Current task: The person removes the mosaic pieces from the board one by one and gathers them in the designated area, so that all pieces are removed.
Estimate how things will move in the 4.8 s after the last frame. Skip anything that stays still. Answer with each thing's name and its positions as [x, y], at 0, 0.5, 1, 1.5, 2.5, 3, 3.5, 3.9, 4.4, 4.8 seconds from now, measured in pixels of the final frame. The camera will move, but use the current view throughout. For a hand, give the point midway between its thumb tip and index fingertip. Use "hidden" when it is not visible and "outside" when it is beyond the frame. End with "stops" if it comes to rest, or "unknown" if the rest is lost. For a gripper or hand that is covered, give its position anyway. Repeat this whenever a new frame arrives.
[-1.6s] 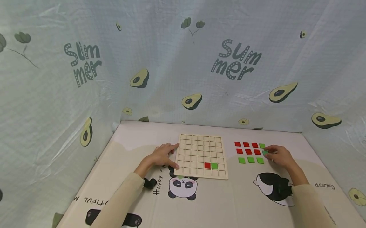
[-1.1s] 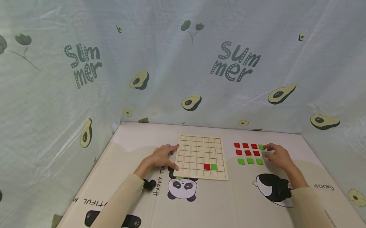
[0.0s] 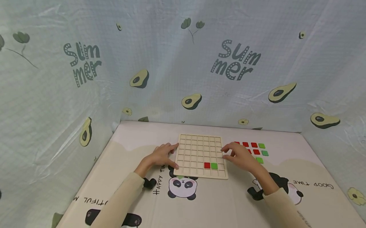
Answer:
red square mosaic tile: [207, 165] [207, 165] [207, 165] [208, 165] [207, 166] [207, 165] [212, 163] [218, 161] [232, 158] [249, 157]
right hand: [220, 155] [207, 163] [204, 167] [204, 166] [204, 165] [204, 164] [209, 163] [216, 160] [231, 157] [248, 156]

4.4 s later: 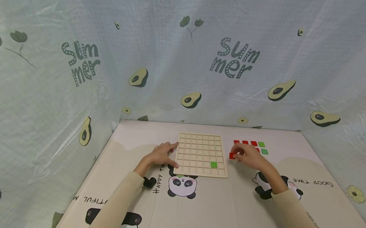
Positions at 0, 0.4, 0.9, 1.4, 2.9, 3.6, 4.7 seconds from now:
red square mosaic tile: [232, 156] [249, 155] [265, 157] [268, 159] [267, 159] hidden [267, 159]
right hand: [231, 155] [247, 154] [263, 157] [266, 157] [264, 158] [245, 153] [211, 166]

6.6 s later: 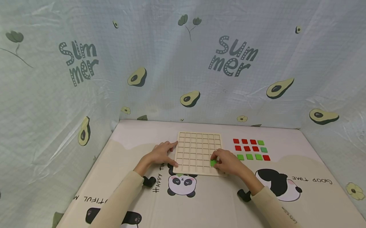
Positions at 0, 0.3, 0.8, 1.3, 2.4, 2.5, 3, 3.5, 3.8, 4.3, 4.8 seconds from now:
green square mosaic tile: [213, 163] [213, 163] [213, 163] [213, 163] [234, 163] [237, 163] [242, 167] stops
right hand: [210, 163] [210, 163] [210, 163] [210, 163] [232, 161] [234, 162] [239, 165] [240, 166] stops

